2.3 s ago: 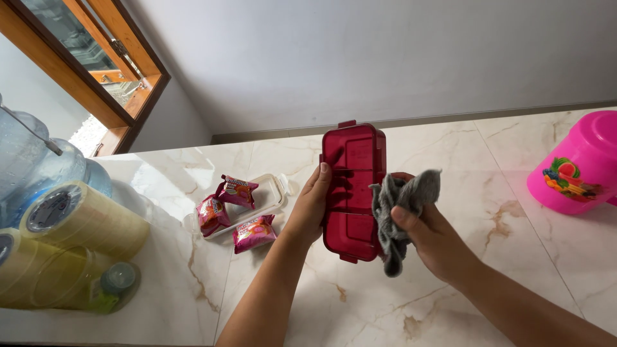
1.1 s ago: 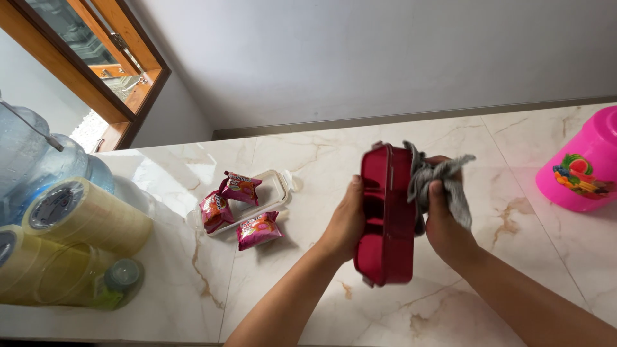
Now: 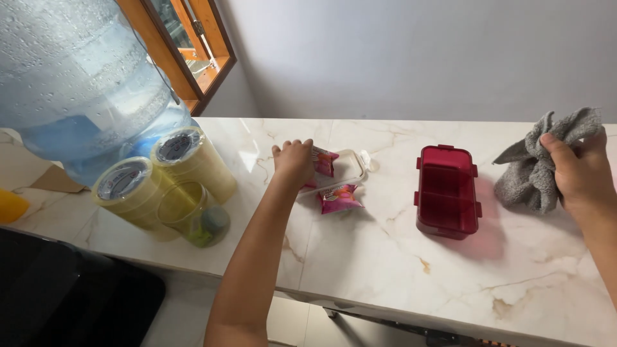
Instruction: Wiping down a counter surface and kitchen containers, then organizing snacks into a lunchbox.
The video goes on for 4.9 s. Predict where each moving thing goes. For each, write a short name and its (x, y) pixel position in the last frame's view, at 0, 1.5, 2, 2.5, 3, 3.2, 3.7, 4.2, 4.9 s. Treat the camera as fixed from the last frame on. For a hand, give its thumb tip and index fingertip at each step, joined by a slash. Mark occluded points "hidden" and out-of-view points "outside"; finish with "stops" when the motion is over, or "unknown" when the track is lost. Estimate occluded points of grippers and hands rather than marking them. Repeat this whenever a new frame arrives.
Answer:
gray cloth: (540, 162) (489, 161) (491, 187) (489, 176) (523, 164) (521, 165) (477, 172) (463, 187) (463, 190)
pink snack packet: (323, 161) (433, 158) (451, 193) (450, 182) (443, 207) (445, 209) (438, 217) (438, 219) (438, 225)
left hand: (304, 163)/(310, 146) (426, 152)/(429, 144) (445, 169)/(475, 191) (445, 192)/(451, 191) (439, 214)/(429, 203) (432, 204)/(430, 207) (418, 213)/(420, 196) (417, 221)/(419, 219) (362, 212)/(355, 181)
right hand: (552, 138)/(564, 127) (479, 173)/(485, 147) (471, 186)/(489, 169) (482, 181)/(496, 168) (526, 160)/(532, 148) (518, 163)/(523, 149) (469, 172)/(471, 162) (455, 183)/(456, 174) (454, 184)/(450, 175)

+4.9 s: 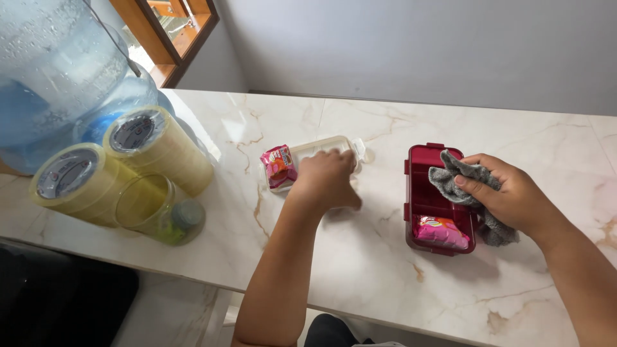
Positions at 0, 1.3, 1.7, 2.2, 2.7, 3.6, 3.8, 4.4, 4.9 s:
gray cloth: (468, 188) (497, 193) (449, 215) (554, 157) (539, 160) (545, 162) (525, 165) (471, 218) (524, 176)
pink snack packet: hidden (467, 218) (450, 190) (446, 184) (444, 188) (439, 203) stops
pink snack packet: (279, 167) (279, 167) (279, 167) (279, 167) (279, 167) (293, 172) (296, 173) (473, 200) (476, 209)
left hand: (357, 205)/(350, 170) (476, 226)/(476, 194) (455, 214)/(459, 171) (439, 198)/(443, 172) (432, 193)/(444, 181) (290, 171)/(286, 149) (301, 176)/(288, 165) (449, 190)/(485, 200) (461, 230)/(470, 181)
right hand: (459, 181)/(455, 171) (508, 180)/(497, 178) (448, 226)/(456, 166) (556, 142)/(563, 125) (538, 153)/(558, 133) (543, 150)/(563, 132) (526, 156)/(544, 136) (433, 234)/(451, 188) (521, 174)/(523, 168)

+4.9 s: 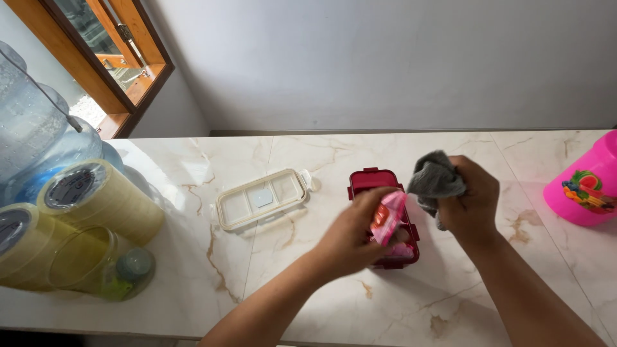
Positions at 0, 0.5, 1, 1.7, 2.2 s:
gray cloth: (435, 181) (456, 159) (454, 163) (445, 167) (434, 167)
pink snack packet: (388, 217) (386, 177) (398, 183) (380, 191) (386, 191)
left hand: (392, 237)/(393, 192) (400, 192)/(363, 167) (392, 174)/(387, 155) (365, 188)/(364, 178) (276, 217)/(263, 211)
right hand: (433, 180)/(432, 175) (461, 142)/(456, 153) (459, 149)/(454, 158) (443, 156)/(445, 158) (437, 163)/(439, 155)

